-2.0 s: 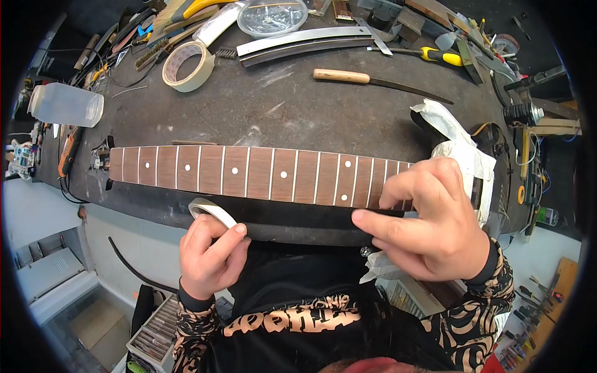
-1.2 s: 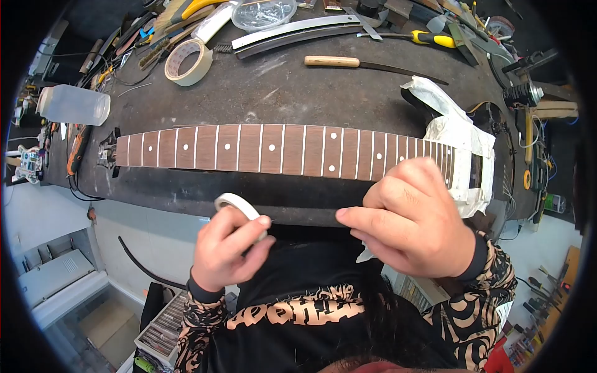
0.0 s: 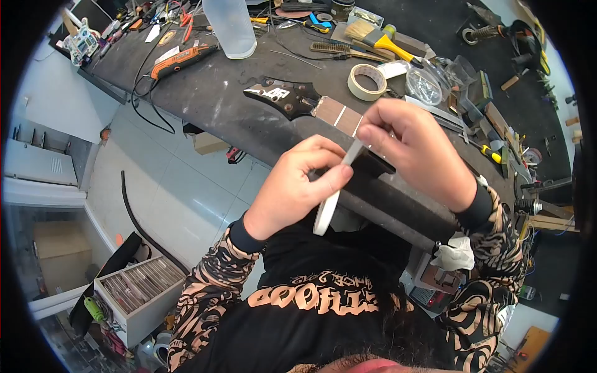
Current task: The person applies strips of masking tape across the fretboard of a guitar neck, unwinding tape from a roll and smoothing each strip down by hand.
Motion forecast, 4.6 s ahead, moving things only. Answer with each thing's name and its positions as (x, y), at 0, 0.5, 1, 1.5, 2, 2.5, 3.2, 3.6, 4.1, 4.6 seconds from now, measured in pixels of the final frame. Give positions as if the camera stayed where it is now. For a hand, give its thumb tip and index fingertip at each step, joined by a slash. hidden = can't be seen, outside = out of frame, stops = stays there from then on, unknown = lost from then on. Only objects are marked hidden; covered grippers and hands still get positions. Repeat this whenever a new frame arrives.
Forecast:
narrow white masking tape roll: (326, 207) (313, 163) (312, 161) (311, 163) (311, 166) (310, 166) (321, 162) (324, 162) (318, 159) (306, 172)
left hand: (345, 170)/(346, 166) (329, 130)/(334, 136) (330, 129)/(334, 134) (328, 130)/(332, 136) (329, 133)/(331, 139) (328, 133)/(331, 138) (329, 134)/(329, 137) (326, 133)/(329, 135) (311, 132)/(312, 131) (320, 180)/(337, 142)
right hand: (362, 132)/(369, 131) (341, 95)/(344, 102) (340, 96)/(343, 105) (340, 98)/(343, 107) (338, 99)/(342, 109) (338, 99)/(343, 111) (336, 102)/(337, 116) (335, 125)/(338, 102) (329, 123)/(336, 107) (319, 154)/(328, 159)

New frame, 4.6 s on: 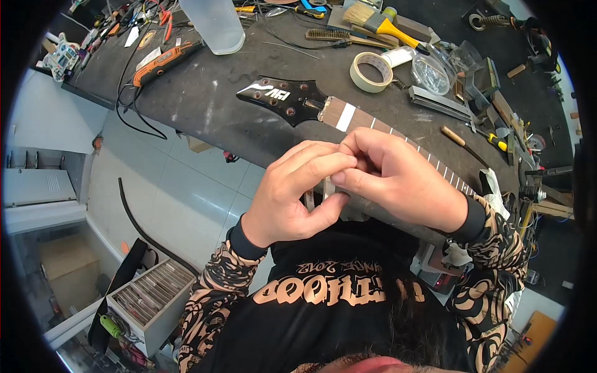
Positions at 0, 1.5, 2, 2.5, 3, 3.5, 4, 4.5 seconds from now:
narrow white masking tape roll: (320, 192) (324, 170) (323, 170) (330, 159) (337, 163) (300, 186) (315, 186) (313, 177)
left hand: (334, 196)/(353, 159) (329, 129)/(335, 140) (329, 132)/(335, 140) (329, 131)/(329, 132) (329, 132)/(322, 133) (307, 166)/(301, 146) (331, 180)/(334, 143) (322, 122)/(331, 132)
right hand: (334, 174)/(343, 176) (342, 94)/(346, 101) (341, 96)/(344, 104) (340, 115)/(346, 98) (336, 123)/(344, 109) (335, 129)/(326, 68) (337, 132)/(345, 142) (334, 88)/(339, 91)

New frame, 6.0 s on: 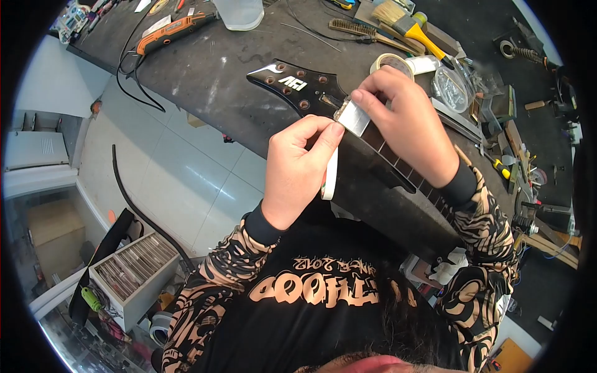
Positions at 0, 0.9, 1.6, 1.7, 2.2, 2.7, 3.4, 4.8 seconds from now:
narrow white masking tape roll: (329, 174) (342, 172) (281, 248) (280, 257) (261, 270) (320, 179) (306, 247) (347, 177)
left hand: (339, 130)/(342, 136) (332, 134)/(330, 130) (263, 222)/(275, 215) (264, 232)/(276, 225) (248, 245)/(263, 242) (281, 171)/(334, 147) (314, 256)/(343, 217) (362, 151)/(362, 153)
right hand: (353, 97)/(365, 96) (344, 123)/(353, 96) (365, 151)/(348, 128) (363, 154)/(349, 137) (328, 217)/(325, 210) (315, 221)/(317, 218) (334, 264)/(327, 246) (380, 104)/(385, 115)

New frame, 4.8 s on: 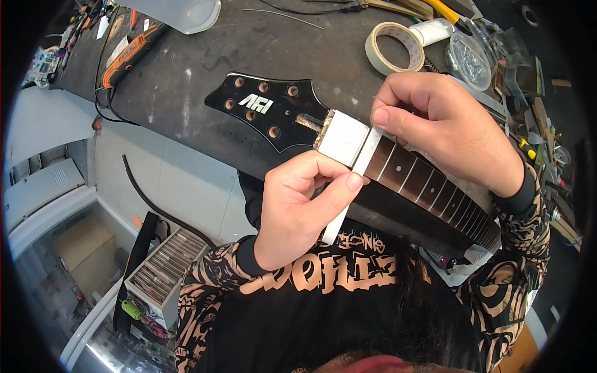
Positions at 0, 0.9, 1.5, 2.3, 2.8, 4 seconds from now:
narrow white masking tape roll: (335, 220) (332, 218) (331, 220) (338, 202) (338, 200) (351, 197)
left hand: (355, 181)/(356, 181) (350, 178)/(355, 180) (350, 179)/(355, 181) (351, 171)/(350, 164) (351, 167)/(355, 160) (348, 163)/(348, 163)
right hand: (375, 115)/(386, 125) (372, 121)/(382, 127) (368, 121)/(381, 130) (376, 121)/(382, 118) (368, 144)/(373, 131) (364, 168)/(368, 135)

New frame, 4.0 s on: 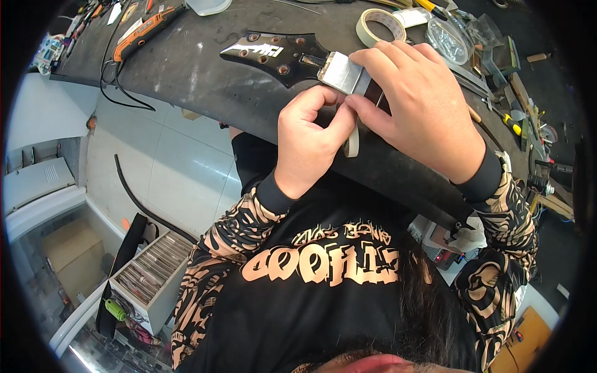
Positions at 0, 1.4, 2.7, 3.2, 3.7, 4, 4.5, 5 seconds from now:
narrow white masking tape roll: (352, 138) (270, 166) (337, 213) (339, 203) stops
left hand: (347, 105)/(346, 106) (256, 133)/(258, 124) (359, 222)/(358, 180) (352, 153)/(355, 154) (350, 154)/(354, 156) stops
right hand: (363, 99)/(363, 62) (397, 150)/(392, 70) (380, 170)/(390, 170) (373, 98)/(380, 104) (370, 101)/(378, 107) (370, 103)/(378, 108) stops

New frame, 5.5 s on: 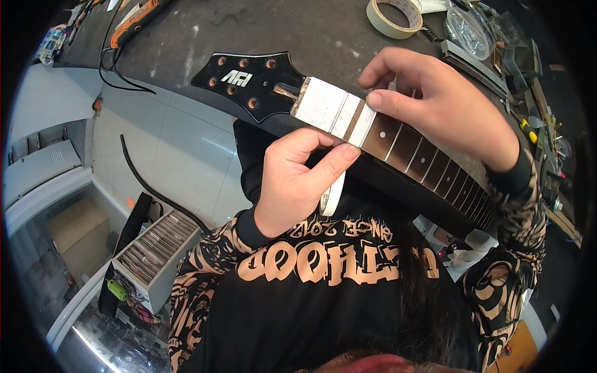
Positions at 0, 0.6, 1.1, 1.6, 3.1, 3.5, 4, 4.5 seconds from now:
narrow white masking tape roll: (331, 192) (335, 186) (342, 179) (322, 193) (327, 196) (333, 183) (344, 171) (308, 200)
left hand: (352, 153)/(351, 149) (350, 150)/(356, 134) (347, 146)/(343, 143) (320, 166)/(321, 149) (338, 148)/(347, 148) (339, 147)/(339, 142) (340, 146)/(334, 140) (313, 182)/(302, 162)
right hand: (369, 95)/(377, 94) (364, 107)/(378, 118) (369, 146)/(366, 106) (365, 140)/(361, 97) (366, 91)/(369, 94) (366, 93)/(375, 89) (359, 141)/(353, 99) (362, 138)/(353, 85)

